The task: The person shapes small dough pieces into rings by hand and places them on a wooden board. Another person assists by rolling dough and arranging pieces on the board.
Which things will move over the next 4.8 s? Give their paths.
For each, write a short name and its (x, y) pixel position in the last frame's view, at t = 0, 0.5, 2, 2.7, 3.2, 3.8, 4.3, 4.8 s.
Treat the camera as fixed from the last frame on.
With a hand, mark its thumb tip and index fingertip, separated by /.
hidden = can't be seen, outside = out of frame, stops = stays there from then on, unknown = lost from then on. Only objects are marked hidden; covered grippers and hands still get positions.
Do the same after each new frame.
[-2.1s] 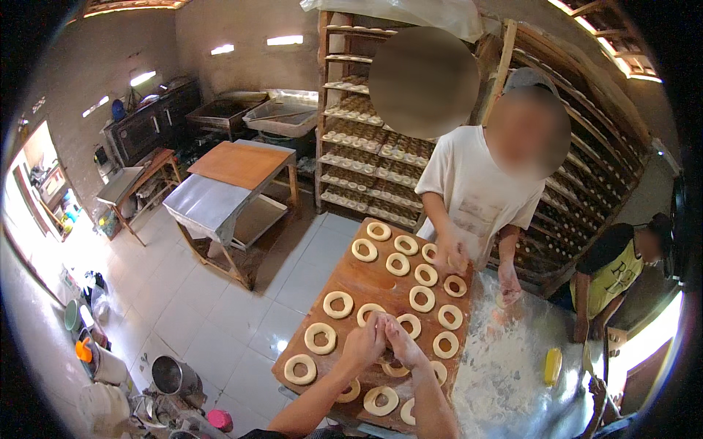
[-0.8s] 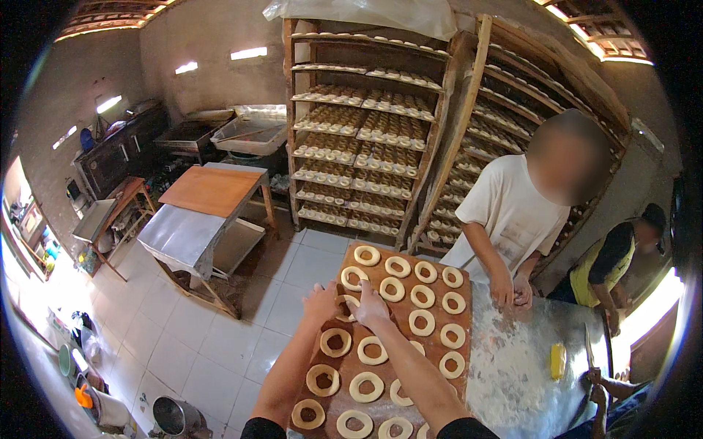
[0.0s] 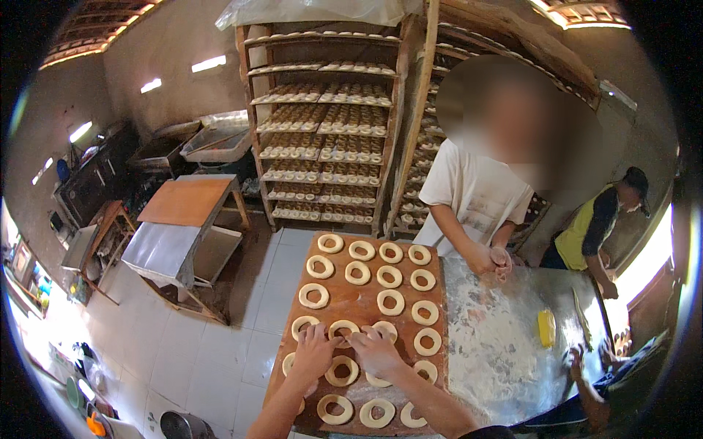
left hand: (328, 347)/(341, 335) (259, 396)/(256, 393) (332, 420)/(332, 407) (319, 412)/(317, 403) (323, 410)/(311, 404) (325, 410)/(311, 405) (341, 424)/(320, 426) (359, 434)/(346, 427)
right hand: (361, 353)/(353, 338) (409, 398)/(403, 384) (530, 392)/(529, 394) (529, 392)/(530, 392) (529, 391)/(530, 392) (530, 392)/(532, 392) (523, 395)/(518, 395) (433, 421)/(432, 410)

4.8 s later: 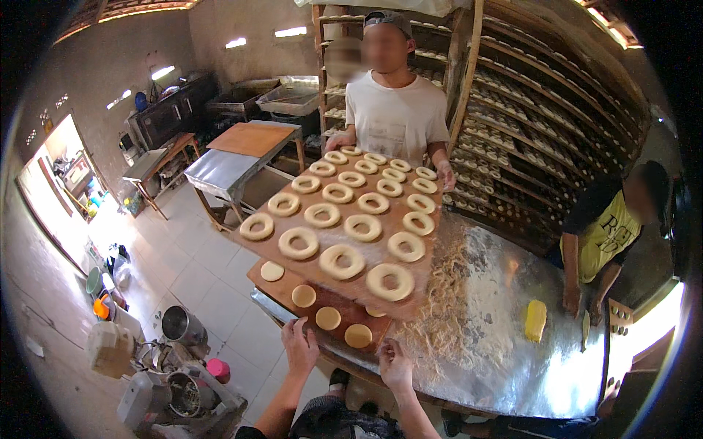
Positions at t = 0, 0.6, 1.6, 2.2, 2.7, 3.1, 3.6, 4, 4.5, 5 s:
round dough piece: hidden (378, 306) (397, 311) (469, 298) (474, 307) (446, 311) (424, 328) (404, 328) (383, 315) (360, 329)
round dough piece: (327, 318) (366, 327) (427, 336) stops
round dough piece: (358, 336) (372, 347) (457, 343) stops
round dough piece: hidden (351, 287) (391, 295) (439, 302) (427, 304) stops
left hand: (313, 332)/(304, 319) (367, 333)/(368, 322) (382, 300)/(388, 288) (443, 306)/(440, 295) (470, 316)/(463, 308) (434, 315)/(437, 294) (418, 320)/(415, 318) (393, 318)/(393, 317) (377, 308)/(374, 305) (367, 305)/(361, 288)
right hand: (381, 352)/(386, 341) (370, 352)/(378, 339) (395, 318)/(401, 302) (466, 301)/(470, 291) (469, 315)/(477, 298) (458, 321)/(450, 302) (444, 311)/(422, 304) (425, 312)/(399, 311) (396, 326)/(387, 296) (381, 315)/(403, 309)

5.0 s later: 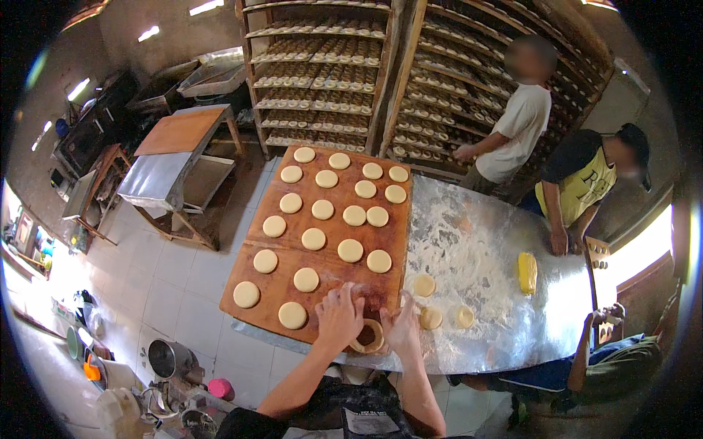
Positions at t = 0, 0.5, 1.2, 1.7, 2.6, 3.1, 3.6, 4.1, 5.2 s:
round dough piece: (429, 317) (429, 317) (440, 319) (449, 308) (429, 309) (395, 300) (376, 291) stops
round dough piece: (462, 316) (462, 316) (462, 316) (462, 316) (462, 316) (462, 316) (462, 316) (462, 316) (490, 295)
round dough piece: (349, 250) (349, 250) (349, 250) (349, 250) (349, 250) (349, 250) (349, 250) (352, 251) (462, 318)
round dough piece: (379, 261) (379, 261) (379, 261) (379, 261) (379, 261) (379, 261) (379, 261) (379, 262) (460, 296)
left hand: (363, 305)/(351, 287) (356, 327)/(354, 300) (438, 324)/(430, 318) (438, 312)/(439, 288) (425, 305)/(418, 303) (395, 294)/(389, 290) (371, 274)/(359, 255) (351, 266)/(344, 243) (457, 291)/(457, 283)
right hand: (381, 310)/(400, 296) (371, 327)/(384, 297) (440, 326)/(450, 308) (460, 312)/(450, 292) (434, 306)/(423, 288) (425, 293)/(405, 274) (387, 279)/(409, 264) (379, 272)/(393, 254) (482, 296)/(488, 288)

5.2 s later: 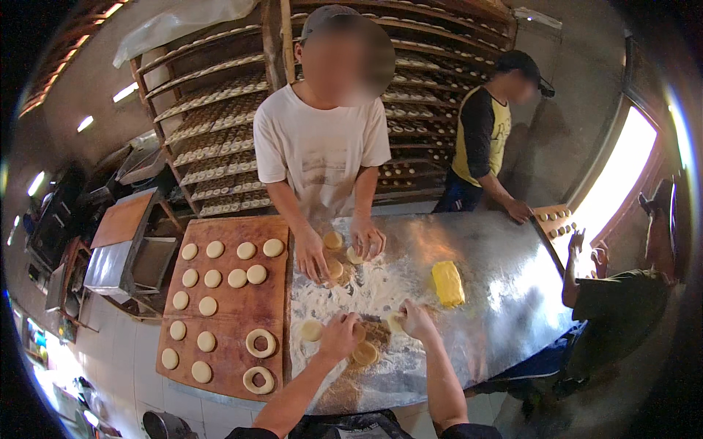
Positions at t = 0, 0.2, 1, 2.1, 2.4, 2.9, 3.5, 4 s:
round dough piece: (397, 323) (379, 319) (264, 331) (253, 309) (262, 297) (265, 307) stops
left hand: (357, 327)/(356, 319) (375, 325)/(371, 325) (279, 337)/(272, 319) (268, 304)/(269, 299) (266, 281)/(265, 276) (265, 306)/(258, 283) (286, 326)/(278, 312) (313, 337)/(305, 326)
right hand: (399, 322)/(404, 312) (385, 324)/(390, 311) (295, 323)/(294, 314) (291, 291)/(286, 283) (283, 278)/(288, 272) (276, 307)/(287, 278) (313, 333)/(320, 322) (316, 318)/(321, 303)

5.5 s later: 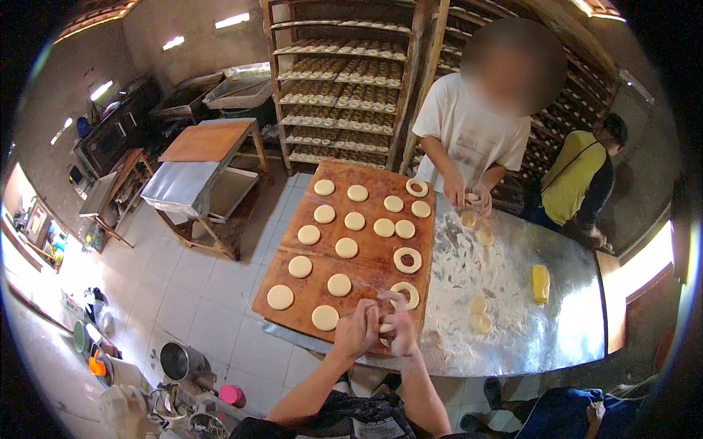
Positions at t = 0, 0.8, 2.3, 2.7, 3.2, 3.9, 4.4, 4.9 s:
round dough piece: (384, 327) (359, 320) stops
round dough piece: (481, 323) (481, 323) (484, 326) (466, 320) (409, 299) (385, 279) (371, 286) (370, 284)
left hand: (377, 310)/(375, 308) (350, 318)/(343, 293) (477, 326)/(481, 302) (461, 313)/(456, 305) (409, 294)/(405, 291) (382, 269)/(381, 270) (361, 282)/(355, 258) (360, 290)/(350, 258)
right hand: (399, 314)/(384, 303) (363, 326)/(374, 292) (508, 306)/(487, 308) (488, 298)/(455, 293) (436, 304)/(411, 286) (400, 270)/(386, 265) (375, 286)/(392, 255) (461, 293)/(477, 279)

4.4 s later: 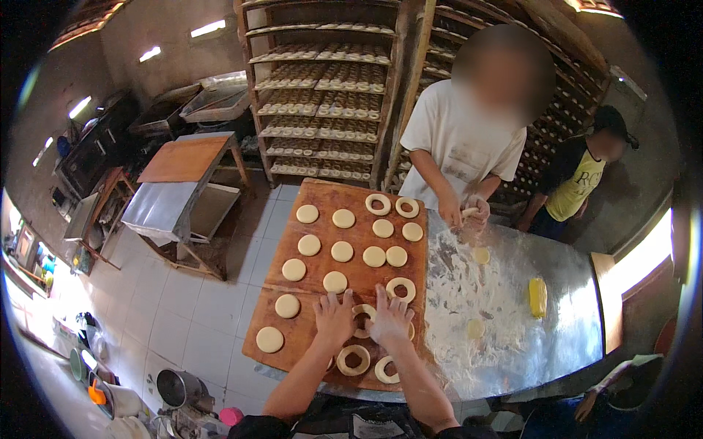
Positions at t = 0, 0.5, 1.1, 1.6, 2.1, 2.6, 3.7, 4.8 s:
round dough piece: (476, 329) (476, 329) (470, 328) (464, 324) (443, 337) (413, 327) (382, 284) (368, 284)
left hand: (353, 314)/(345, 290) (352, 323)/(339, 291) (467, 335)/(458, 334) (462, 332)/(462, 317) (431, 328)/(430, 318) (407, 317)/(402, 314) (374, 254)/(368, 253) (315, 362)/(310, 354)
right hand: (368, 318)/(384, 285) (458, 320)/(473, 303) (471, 333)/(477, 317) (469, 318)/(477, 299) (462, 318)/(437, 314) (440, 321)/(408, 307) (397, 254)/(393, 252) (320, 335)/(317, 323)

